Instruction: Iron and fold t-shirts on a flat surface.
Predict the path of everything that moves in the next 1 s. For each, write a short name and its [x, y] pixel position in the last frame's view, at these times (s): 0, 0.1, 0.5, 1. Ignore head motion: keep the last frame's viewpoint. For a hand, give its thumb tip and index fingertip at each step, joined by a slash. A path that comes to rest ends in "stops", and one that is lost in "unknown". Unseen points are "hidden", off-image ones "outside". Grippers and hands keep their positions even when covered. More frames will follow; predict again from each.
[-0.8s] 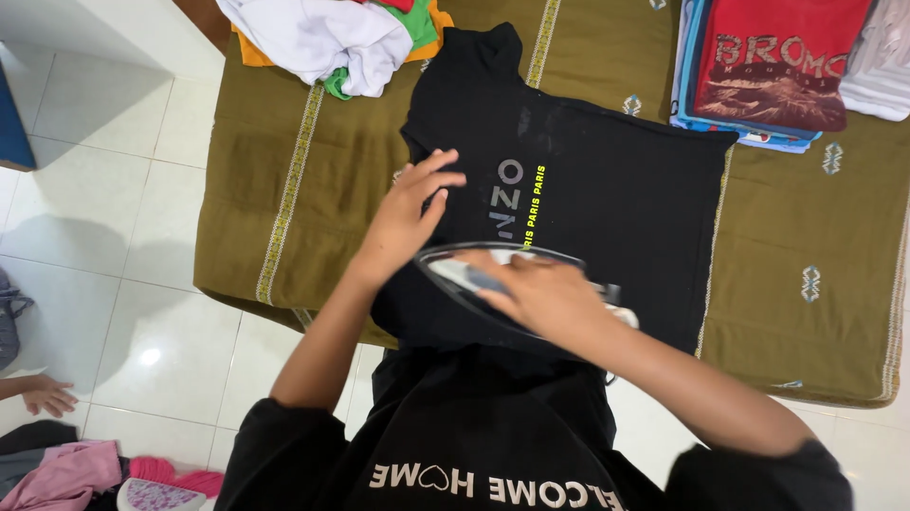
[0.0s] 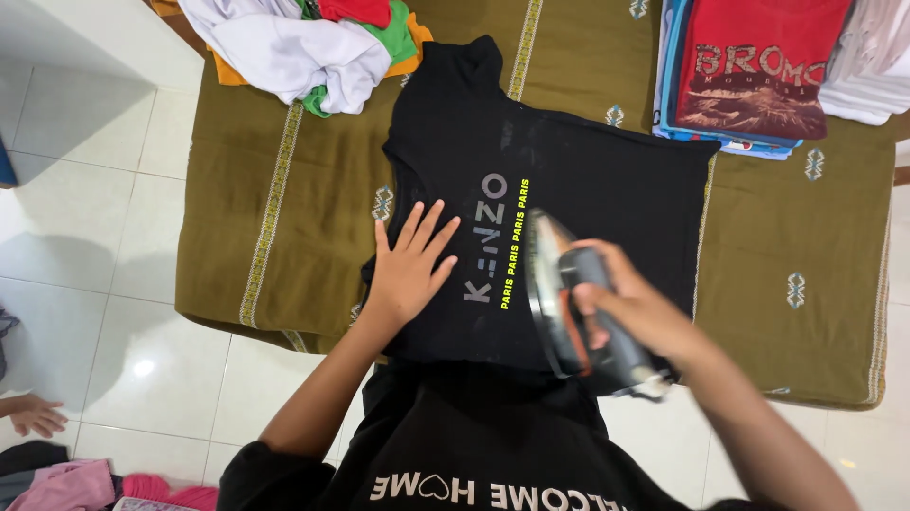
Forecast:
gray and orange clothes iron: [586, 309] [539, 313] [520, 321] [642, 307]
left hand: [455, 262]/[458, 221] [445, 254]/[445, 217] [482, 256]/[485, 216] [497, 267]/[500, 226]
right hand: [580, 288]/[575, 249] [526, 300]/[518, 252] [497, 298]/[492, 252] [664, 276]/[678, 239]

